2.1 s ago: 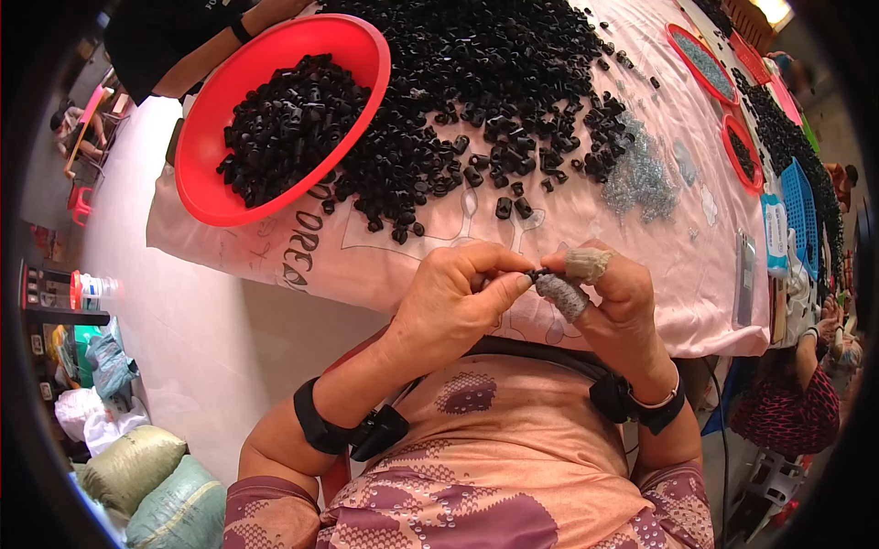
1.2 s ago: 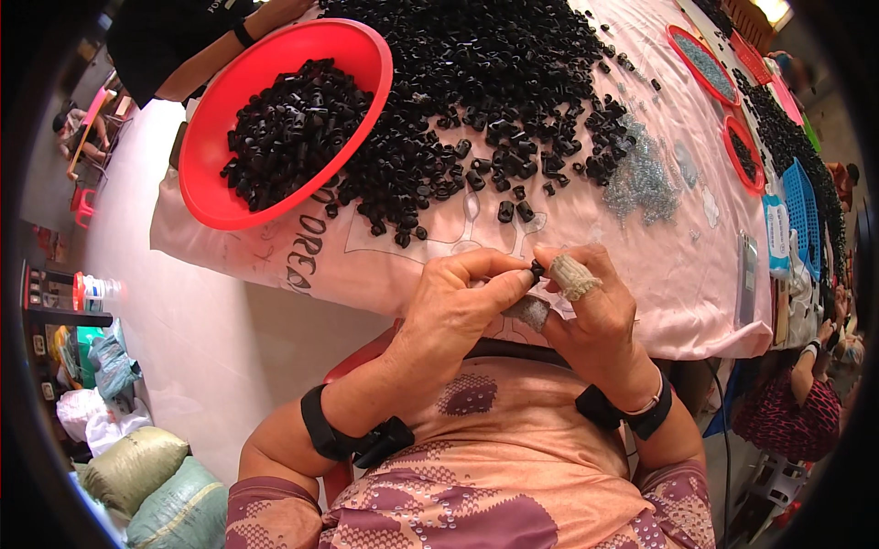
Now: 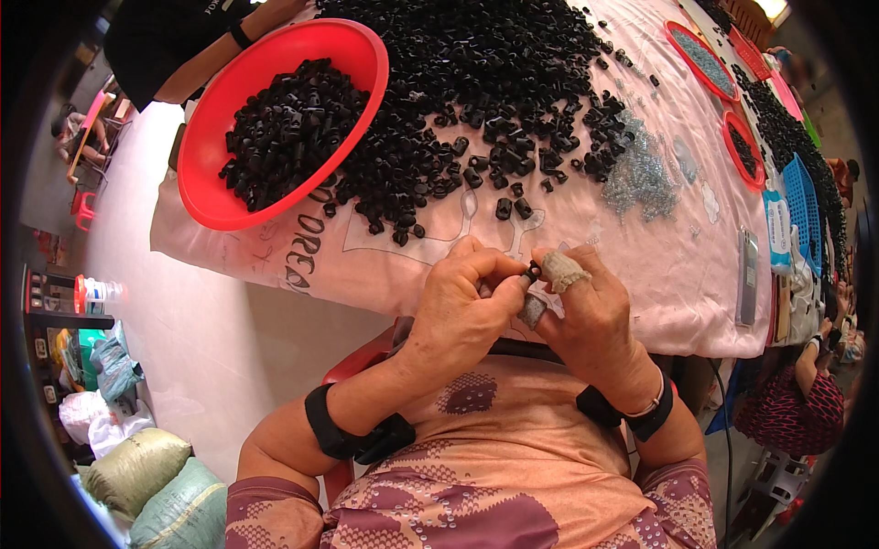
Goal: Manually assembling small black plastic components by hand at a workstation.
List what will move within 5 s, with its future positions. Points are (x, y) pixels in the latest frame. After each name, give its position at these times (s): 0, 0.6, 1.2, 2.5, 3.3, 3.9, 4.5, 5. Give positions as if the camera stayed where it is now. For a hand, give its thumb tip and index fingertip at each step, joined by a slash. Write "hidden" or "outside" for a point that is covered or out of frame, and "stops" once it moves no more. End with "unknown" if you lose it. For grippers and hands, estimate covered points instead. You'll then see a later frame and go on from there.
small black plastic component: (532, 273) (537, 280) (541, 278) (538, 278) (537, 290) (545, 284) (536, 292) (536, 294)
left hand: (521, 283)/(524, 278) (518, 275)/(525, 278) (534, 286)/(541, 273) (532, 280)/(536, 283) (522, 283)/(532, 289) (533, 288)/(536, 294) (521, 282)/(534, 298) (524, 285)/(528, 303)
right hand: (533, 296)/(541, 256) (520, 297)/(542, 260) (516, 301)/(544, 265) (521, 312)/(541, 268) (525, 306)/(555, 288) (523, 309)/(557, 289) (519, 310)/(553, 297) (517, 313)/(552, 296)

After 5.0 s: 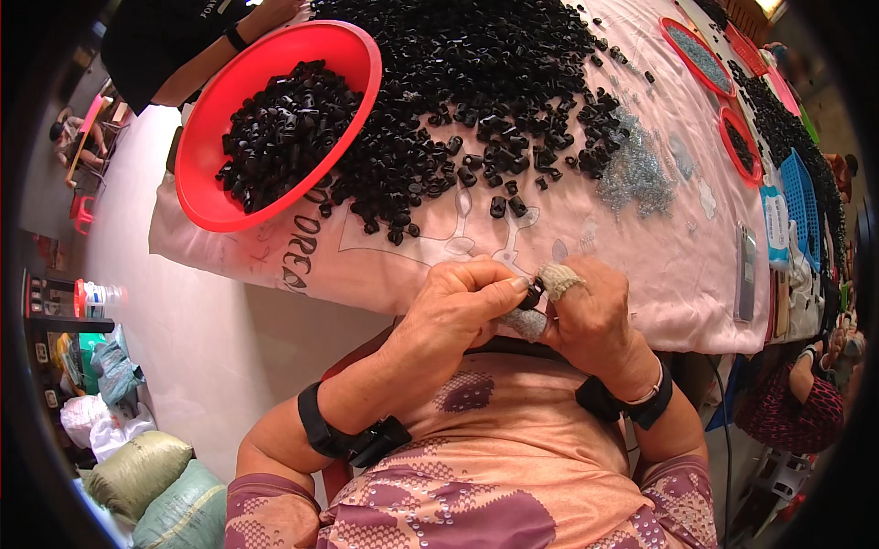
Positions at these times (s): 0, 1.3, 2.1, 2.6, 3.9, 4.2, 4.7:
small black plastic component: (532, 292) (497, 240) hidden hidden hidden hidden hidden
small black plastic shell: (516, 206) (516, 206) (516, 206) (529, 222) (515, 277) (518, 277) (523, 278)
left hand: (519, 284)/(524, 302) (479, 229)/(492, 250) (515, 274)/(524, 285) (503, 261)/(517, 273) (508, 279)/(517, 276) (506, 280)/(515, 275) (516, 284)/(524, 276)
right hand: (513, 312)/(548, 294) (536, 296)/(560, 255) (550, 237)/(551, 213) (548, 251)/(543, 217) (628, 243)/(624, 229) (593, 252)/(594, 237) (546, 284)/(546, 262)

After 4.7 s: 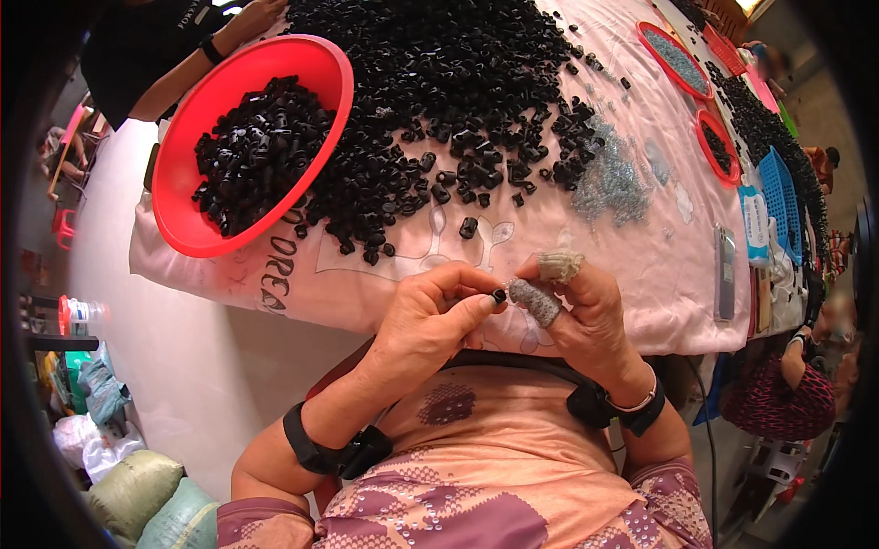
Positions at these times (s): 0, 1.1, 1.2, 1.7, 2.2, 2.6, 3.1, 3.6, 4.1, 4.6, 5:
small black plastic insert: (518, 200) (518, 200) (518, 200) (518, 200) (514, 225) (510, 248) (503, 278) (498, 279) (498, 281) (499, 287) (497, 288)
right hand: (523, 298)/(522, 276) (519, 315)/(513, 293) (519, 307)/(509, 284) (529, 289)/(517, 262) (539, 221)/(527, 195) (540, 277)/(545, 258) (520, 282)/(510, 263) (514, 292)/(505, 270) (509, 296)/(507, 275) (512, 303)/(506, 281) (503, 322)/(508, 284)

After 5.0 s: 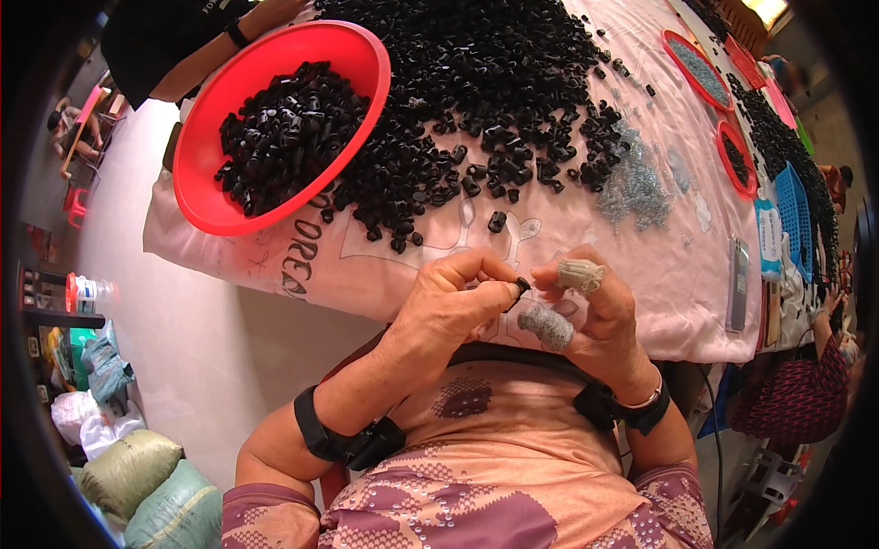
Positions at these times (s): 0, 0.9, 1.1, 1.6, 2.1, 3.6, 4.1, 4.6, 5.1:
small black plastic shell: (519, 287) (529, 300) (526, 302) (525, 300) (529, 312) hidden hidden hidden hidden
small black plastic shell: (497, 221) (497, 221) (497, 221) (497, 221) (497, 221) (497, 221) (498, 228) (506, 233) (500, 267)
left hand: (511, 290)/(518, 288) (515, 308)/(517, 312) (513, 309)/(511, 314) (510, 307)/(506, 314) (522, 299)/(521, 311) (467, 236)/(479, 248) (476, 239)/(485, 254) (472, 239)/(478, 239) (485, 241)/(500, 263)
right hand: (527, 317)/(534, 279) (522, 318)/(551, 302) (519, 320)/(547, 305) (516, 318)/(541, 309) (508, 338)/(527, 291) (523, 300)/(534, 284) (524, 245)/(510, 219) (521, 252)/(517, 222) (514, 285)/(509, 257)

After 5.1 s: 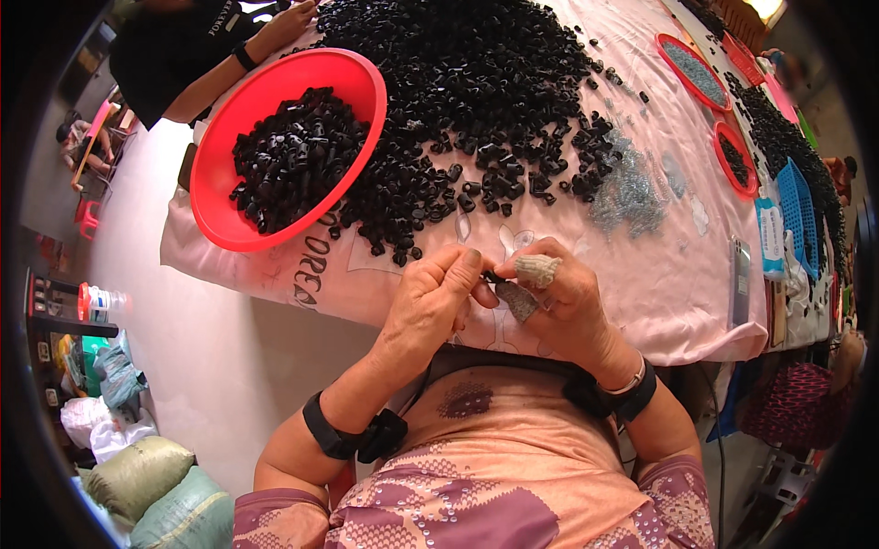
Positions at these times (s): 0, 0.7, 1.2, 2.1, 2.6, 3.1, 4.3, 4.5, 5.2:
small black plastic shell: (492, 277) (510, 286) (514, 281) (532, 287) (531, 284) (526, 280) stops
left hand: (478, 253)/(494, 274) (509, 286)/(502, 292) (514, 286)/(509, 283) (530, 293)/(531, 289) (530, 294)/(530, 288) (526, 288)/(528, 284) (521, 283)/(520, 283) (518, 279)/(518, 280) (520, 284)/(526, 280)
right hand: (508, 294)/(501, 268) (543, 299)/(542, 280) (605, 287)/(605, 271) (553, 291)/(561, 276) (552, 303)/(553, 283) (557, 310)/(537, 275) (527, 235)/(516, 219) (524, 245)/(522, 224) (544, 293)/(541, 267)

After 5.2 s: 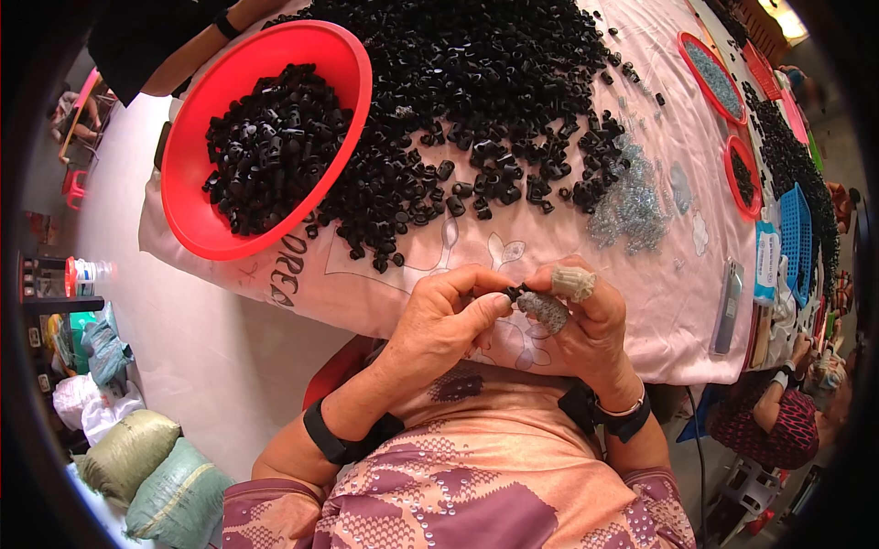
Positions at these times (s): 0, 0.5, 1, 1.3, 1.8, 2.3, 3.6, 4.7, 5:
small black plastic shell: (510, 295) (512, 294) (519, 299) (519, 299) (518, 297) (518, 299) (523, 307) (521, 324) (521, 322)
small black plastic insert: (519, 290) (520, 290) (526, 293) (527, 292) (523, 290) (524, 294) hidden (526, 315) (526, 313)
left hand: (507, 299)/(514, 292) (510, 300)/(517, 296) (516, 303)/(521, 297) (512, 303)/(520, 301) (514, 302)/(518, 296) (514, 303)/(520, 298) (513, 315)/(516, 315) (513, 327)/(511, 330) (514, 323)/(510, 325)
right hand: (531, 308)/(531, 283) (539, 302)/(531, 283) (545, 310)/(535, 287) (540, 311)/(538, 286) (527, 314)/(531, 287) (527, 315)/(533, 290) (517, 336)/(538, 310) (522, 343)/(538, 325) (518, 340)/(537, 321)

